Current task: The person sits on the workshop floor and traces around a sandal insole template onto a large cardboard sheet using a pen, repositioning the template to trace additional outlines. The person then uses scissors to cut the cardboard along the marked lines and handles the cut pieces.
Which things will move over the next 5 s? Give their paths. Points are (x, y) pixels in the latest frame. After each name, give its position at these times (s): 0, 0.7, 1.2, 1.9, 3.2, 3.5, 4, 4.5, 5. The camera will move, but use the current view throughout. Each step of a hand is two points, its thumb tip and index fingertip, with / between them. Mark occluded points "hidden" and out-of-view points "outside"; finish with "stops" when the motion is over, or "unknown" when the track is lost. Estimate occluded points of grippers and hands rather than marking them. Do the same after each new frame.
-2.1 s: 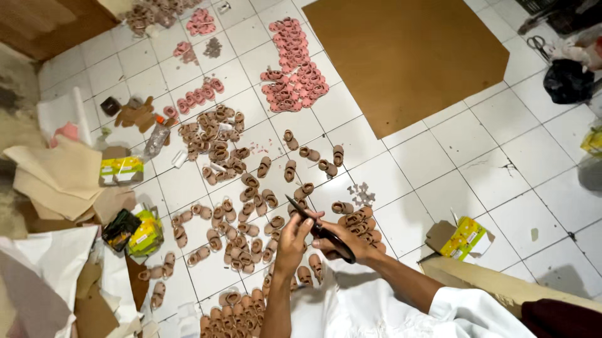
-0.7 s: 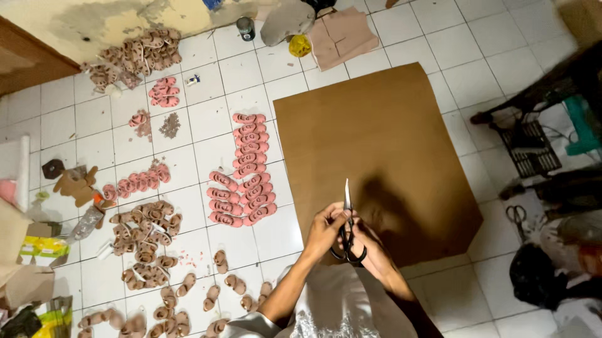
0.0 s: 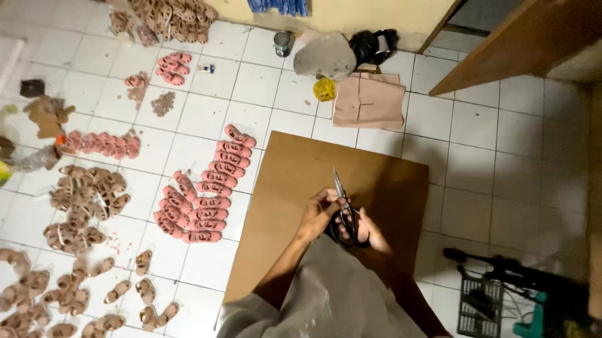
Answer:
black-handled scissors: (344, 211) (367, 95) (372, 102) (388, 130) (349, 133) (350, 135) (318, 120) (313, 144) (328, 145)
pale pink fabric sheet: (370, 101) (370, 101) (370, 101) (370, 101) (354, 106) (360, 104) (347, 121) stops
left hand: (343, 197)/(344, 195) (359, 84)/(358, 84) (363, 107)/(356, 108) (376, 133)/(373, 133) (337, 120)/(338, 128) (351, 120)/(351, 129) (300, 117)/(306, 115) (310, 165)/(310, 162) (341, 158)/(333, 164)
right hand: (365, 209)/(343, 214) (380, 83)/(365, 97) (371, 88)/(368, 109) (397, 120)/(377, 130) (345, 98)/(345, 80) (363, 95)/(365, 89) (325, 117)/(313, 113) (320, 146)/(312, 147) (332, 148)/(330, 145)

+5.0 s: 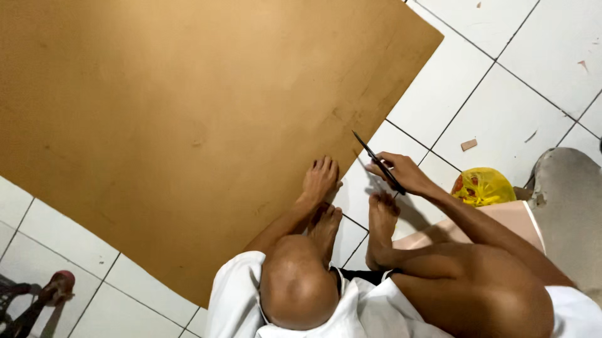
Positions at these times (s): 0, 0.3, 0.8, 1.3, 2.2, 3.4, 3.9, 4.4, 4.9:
black-handled scissors: (380, 164) (396, 195) (377, 188) (372, 184) (368, 178) (349, 165) (343, 170) (327, 176) (314, 172)
large brown cardboard sheet: (198, 113) (198, 113) (198, 113) (223, 133) (224, 129) (211, 127) (210, 120) (213, 105) (214, 85)
left hand: (341, 184)/(335, 165) (322, 169)/(318, 160) (343, 178)/(341, 168) (343, 184)/(342, 173) (335, 196)/(331, 186) (335, 191)/(331, 183) (334, 205)/(322, 175) (282, 218)/(293, 186) (270, 212)/(290, 180)
right hand: (369, 169)/(376, 171) (384, 199)/(391, 195) (366, 190)/(369, 191) (362, 188)/(365, 188) (362, 181)/(363, 184) (346, 167)/(342, 166) (336, 168)/(334, 178) (320, 171)/(314, 172) (310, 164)/(303, 164)

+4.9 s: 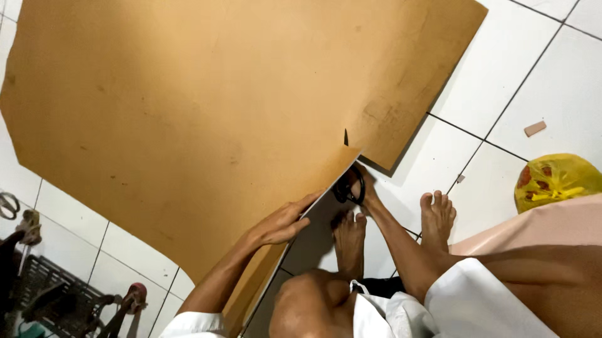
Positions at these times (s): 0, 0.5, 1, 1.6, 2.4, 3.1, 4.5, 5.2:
black-handled scissors: (350, 176) (339, 166) (343, 160) (350, 156) (346, 141) (350, 131) (402, 138) (384, 127)
large brown cardboard sheet: (230, 108) (218, 97) (218, 93) (215, 88) (211, 83) (219, 87) (231, 99) (237, 109)
left hand: (306, 224)/(323, 190) (279, 194)/(301, 170) (274, 187)/(293, 163) (268, 172)/(287, 145) (261, 174)/(279, 149) (266, 196)/(286, 165) (346, 134)/(335, 105) (342, 136)/(339, 114)
right hand: (345, 168)/(338, 168) (338, 159)/(334, 171) (339, 153)/(336, 162) (357, 136)/(344, 149) (347, 124)/(342, 144) (350, 113)/(347, 138) (394, 134)/(392, 148) (386, 105)/(368, 122)

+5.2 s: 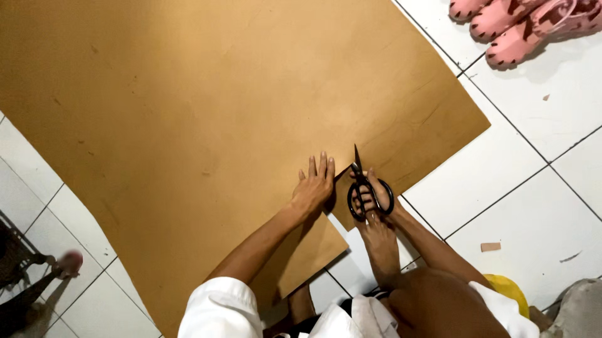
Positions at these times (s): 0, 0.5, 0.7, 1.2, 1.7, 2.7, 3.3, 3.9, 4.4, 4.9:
black-handled scissors: (365, 188) (370, 181) (371, 179) (371, 170) (368, 163) (328, 116) (302, 85) (339, 134) (401, 134) (346, 62)
large brown cardboard sheet: (230, 122) (238, 141) (238, 142) (239, 146) (238, 145) (237, 131) (233, 122) (231, 121) (213, 121) (202, 123)
left hand: (324, 180)/(329, 159) (348, 190)/(340, 175) (347, 172)/(351, 168) (342, 156)/(352, 156) (344, 158)/(354, 159) (339, 164)/(350, 164) (341, 170)/(352, 170) (308, 169)/(321, 165) (357, 191)/(347, 173) (353, 143)/(359, 114)
right hand: (373, 169)/(353, 175) (361, 178)/(357, 182) (362, 176)/(357, 174) (362, 164)/(360, 174) (356, 160)/(353, 162) (311, 115)/(316, 117) (281, 81)/(291, 88) (336, 119)/(324, 131) (396, 129)/(386, 133) (327, 71)/(341, 76)

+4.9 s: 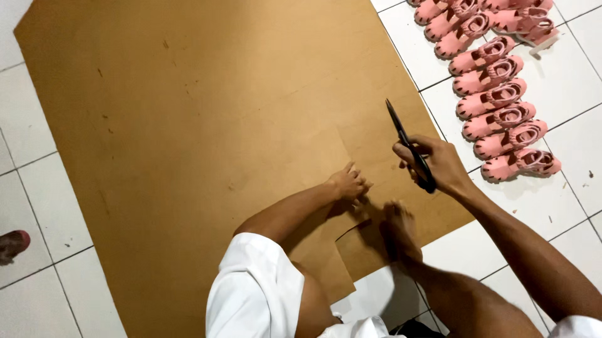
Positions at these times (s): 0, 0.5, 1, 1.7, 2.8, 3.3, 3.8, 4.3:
black-handled scissors: (411, 148) (355, 148) (338, 150) (336, 137) (318, 106) (310, 91) (341, 104) (358, 58)
large brown cardboard sheet: (235, 146) (252, 142) (269, 141) (272, 141) (266, 127) (271, 126) (264, 109) (256, 107)
left hand: (362, 207)/(370, 184) (359, 196)/(357, 178) (363, 195)/(355, 186) (362, 188)/(357, 184) (360, 192)/(356, 193) (357, 194)/(353, 189) (289, 186)/(278, 171) (302, 184)/(287, 161)
right hand: (396, 149)/(399, 155) (348, 140)/(348, 152) (330, 137)/(329, 153) (324, 125)/(322, 136) (303, 95)/(306, 106) (296, 77)/(299, 91) (332, 99)/(330, 111) (348, 65)/(361, 68)

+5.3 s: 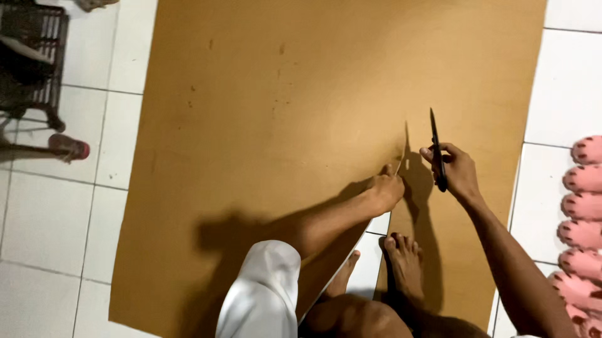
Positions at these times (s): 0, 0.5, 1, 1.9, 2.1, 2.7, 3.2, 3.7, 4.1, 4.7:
black-handled scissors: (437, 153) (400, 191) (401, 163) (403, 137) (404, 125) (413, 88) (414, 74) (413, 83) (420, 67) (422, 38)
large brown cardboard sheet: (325, 150) (323, 163) (320, 167) (327, 159) (335, 151) (337, 131) (341, 108) (332, 120) (332, 113) (339, 100)
left hand: (391, 195)/(393, 177) (371, 190)/(385, 174) (370, 187)/(386, 168) (356, 197)/(376, 174) (357, 193)/(380, 172) (356, 201)/(375, 176) (376, 197)/(380, 166) (395, 120)/(399, 88) (392, 127)/(399, 96) (396, 125)/(401, 90)
right hand: (422, 151)/(427, 154) (404, 183)/(391, 194) (404, 148)/(391, 156) (399, 120)/(392, 131) (401, 106)/(394, 119) (408, 65)/(403, 91) (410, 54)/(404, 69) (408, 70)/(404, 78) (414, 49)/(409, 63) (418, 19)/(415, 38)

